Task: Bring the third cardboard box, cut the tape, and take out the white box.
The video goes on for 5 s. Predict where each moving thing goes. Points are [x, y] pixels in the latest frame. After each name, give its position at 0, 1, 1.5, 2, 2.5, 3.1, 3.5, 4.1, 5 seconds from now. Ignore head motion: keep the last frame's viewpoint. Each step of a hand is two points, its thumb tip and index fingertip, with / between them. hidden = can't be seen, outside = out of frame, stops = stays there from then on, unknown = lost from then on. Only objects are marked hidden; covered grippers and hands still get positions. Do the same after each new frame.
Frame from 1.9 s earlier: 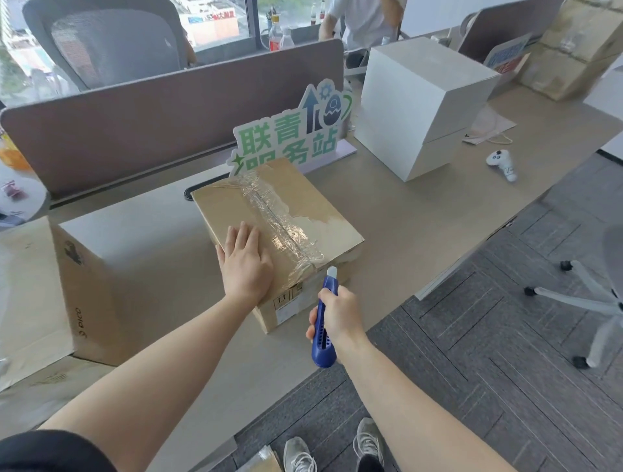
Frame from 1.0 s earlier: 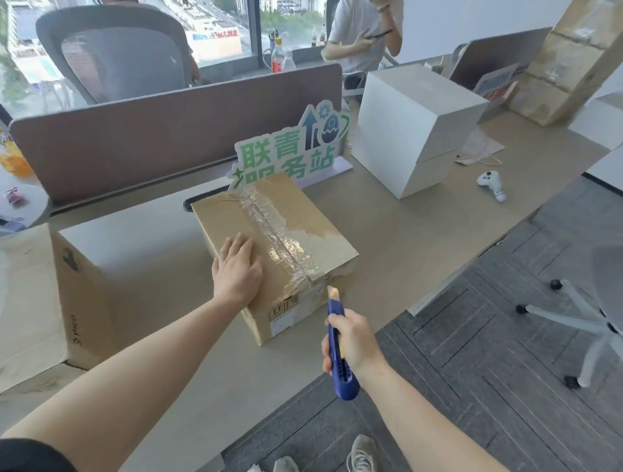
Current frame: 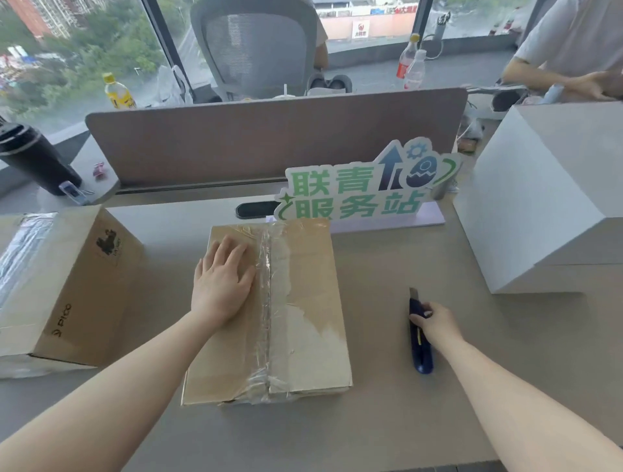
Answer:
taped brown cardboard box: [271, 311] [277, 312] [265, 309] [269, 308] [276, 313] [270, 330] [271, 326] [283, 334] [255, 366]
left hand: [249, 264]/[245, 245] [249, 224]/[252, 220] [238, 201]/[237, 218] [194, 201]/[198, 188] [225, 277]/[200, 252] [223, 295]/[203, 242] [211, 224]/[193, 196] [224, 240]/[230, 249] [203, 330]/[199, 355]
right hand: [412, 318]/[417, 314] [277, 226]/[278, 223] [271, 200]/[281, 209] [353, 203]/[350, 183] [311, 264]/[333, 262] [312, 286]/[338, 247] [306, 236]/[310, 199] [307, 236]/[313, 248] [307, 306]/[312, 343]

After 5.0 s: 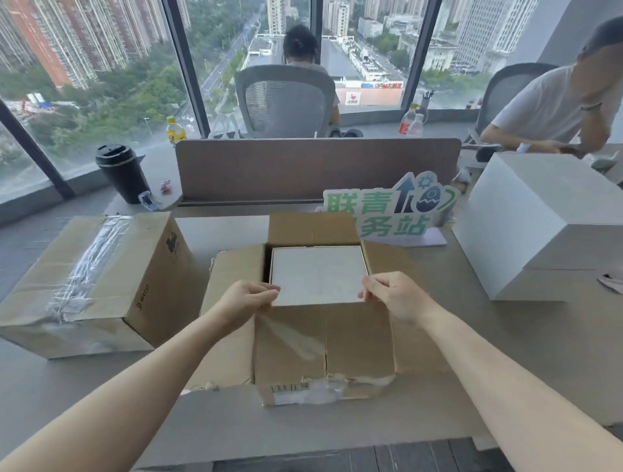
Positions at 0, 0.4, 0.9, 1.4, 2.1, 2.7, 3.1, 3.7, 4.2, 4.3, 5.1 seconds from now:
taped brown cardboard box: [322, 321] [340, 347] [327, 334] [325, 344] [318, 337] [328, 337] stops
white box: [319, 284] [319, 284] [319, 284] [319, 284] [324, 312] [321, 314] [320, 314] [320, 315] [320, 310] [317, 309] [428, 195]
left hand: [276, 298]/[275, 315] [289, 417]/[274, 344] [282, 408]/[263, 354] [288, 361]/[264, 329] [263, 328]/[268, 312] [281, 317]/[280, 318] [285, 314]/[279, 312] [293, 305]/[284, 321] [284, 290]/[272, 311] [278, 287]/[271, 305] [392, 158]/[389, 141]
right hand: [361, 277]/[366, 305] [378, 365]/[367, 356] [372, 394]/[367, 342] [369, 356]/[378, 336] [365, 308]/[368, 310] [353, 313]/[364, 311] [352, 311]/[355, 312] [361, 319]/[367, 324] [370, 314]/[386, 317] [371, 311]/[384, 317] [526, 174]/[520, 163]

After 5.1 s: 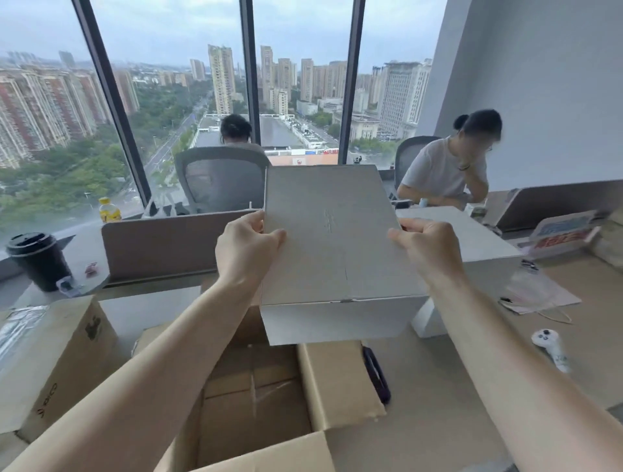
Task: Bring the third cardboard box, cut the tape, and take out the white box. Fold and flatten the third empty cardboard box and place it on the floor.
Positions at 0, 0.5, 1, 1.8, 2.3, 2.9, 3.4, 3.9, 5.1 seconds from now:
taped brown cardboard box: [258, 394] [258, 394] [258, 394] [258, 394] [258, 394] [246, 387] [248, 387] [250, 386] [254, 399]
white box: [339, 251] [466, 199] [461, 218] [451, 211] stops
left hand: [284, 229]/[282, 217] [445, 173]/[442, 172] [452, 187]/[447, 189] [312, 299]/[311, 291] [175, 453]/[204, 440] [189, 450]/[193, 421] outside outside/[190, 460] outside/[179, 413]
right hand: [388, 233]/[383, 224] [524, 170]/[526, 161] [512, 187]/[508, 186] [372, 279]/[360, 278] [347, 413]/[313, 396] [314, 411]/[320, 379] [326, 421]/[324, 427] [320, 461]/[321, 427] [313, 424]/[312, 384]

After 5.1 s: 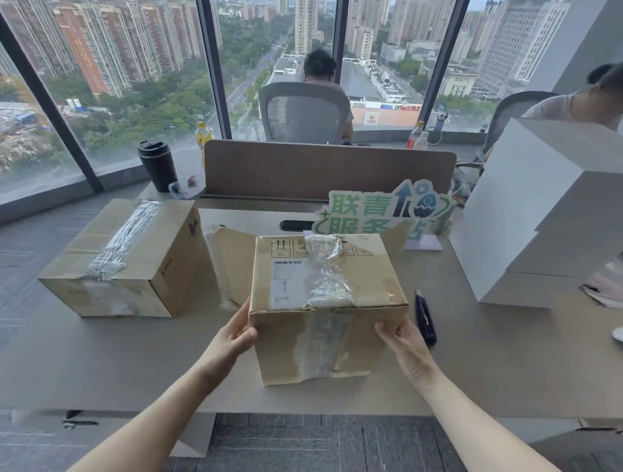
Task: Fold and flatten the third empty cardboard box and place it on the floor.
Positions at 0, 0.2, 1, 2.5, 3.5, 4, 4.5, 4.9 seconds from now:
taped brown cardboard box: [323, 297] [321, 295] [316, 308] [316, 302] stops
blue utility knife: [424, 318] [424, 318] [424, 318] [387, 250] [321, 231] [340, 233] [336, 242] [324, 253]
left hand: [261, 330]/[262, 294] [258, 295]/[267, 279] [280, 280]/[277, 273] [298, 250]/[282, 236] [297, 249]/[285, 242] [298, 249]/[286, 243] [293, 240]/[279, 233] [293, 275]/[284, 251]
right hand: [374, 324]/[373, 300] [375, 300]/[371, 289] [354, 280]/[368, 272] [387, 259]/[383, 252] [320, 232]/[310, 234] [341, 236]/[331, 237] [339, 240]/[334, 241] [328, 251]/[320, 249]

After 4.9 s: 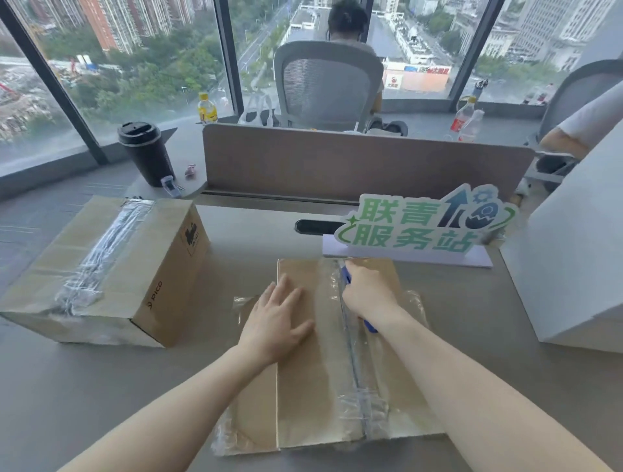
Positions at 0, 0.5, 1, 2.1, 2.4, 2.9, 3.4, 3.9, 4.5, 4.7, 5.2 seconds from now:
blue utility knife: [354, 292] [345, 334] [388, 454] outside outside outside outside outside [476, 413] [503, 383] [499, 359]
left hand: [312, 317]/[301, 281] [316, 325]/[299, 286] [317, 326]/[299, 286] [317, 328]/[300, 288] [335, 367]/[339, 317] [339, 382]/[350, 344] [340, 375]/[351, 345] [335, 376]/[352, 349] [328, 317]/[330, 293] [328, 294]/[326, 274] [325, 274]/[313, 254]
right hand: [360, 288]/[350, 286] [356, 322]/[345, 290] [384, 408]/[367, 365] outside/[382, 454] outside/[403, 457] outside/[396, 449] outside/[369, 450] outside [467, 376]/[472, 354] [481, 358]/[481, 361] [478, 352]/[479, 358]

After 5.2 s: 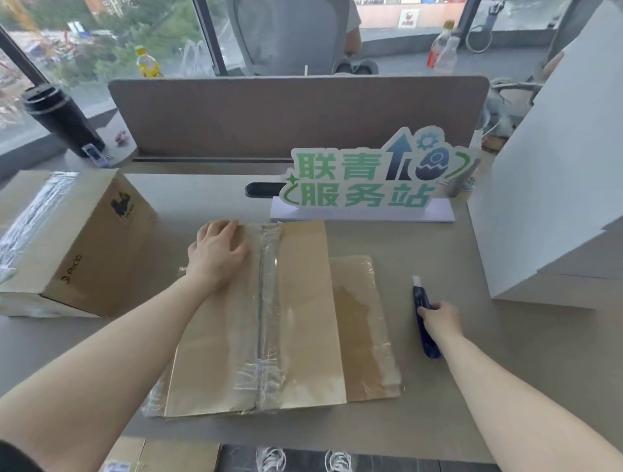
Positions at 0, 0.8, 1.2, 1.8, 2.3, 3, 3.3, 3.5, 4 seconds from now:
taped brown cardboard box: [263, 319] [267, 340] [264, 334] [269, 336] [273, 338] [283, 335] [278, 337] [285, 340] [293, 342]
blue utility knife: [425, 318] [372, 311] [372, 311] [372, 311] [372, 311] [372, 311] [372, 311] [372, 311] hidden
left hand: [243, 239]/[234, 219] [249, 233]/[255, 232] [249, 221]/[245, 229] [245, 221]/[242, 226] [244, 219]/[240, 227] [226, 208]/[228, 216] [205, 184]/[219, 221] [220, 215]/[218, 217] [213, 280]/[195, 252]
right hand: [420, 311]/[422, 316] [286, 242]/[281, 237] [274, 228]/[273, 233] [279, 228]/[288, 234] [289, 223]/[305, 230] [310, 210]/[325, 225] [307, 223]/[327, 218] [330, 220]/[338, 198] [399, 248]/[404, 240]

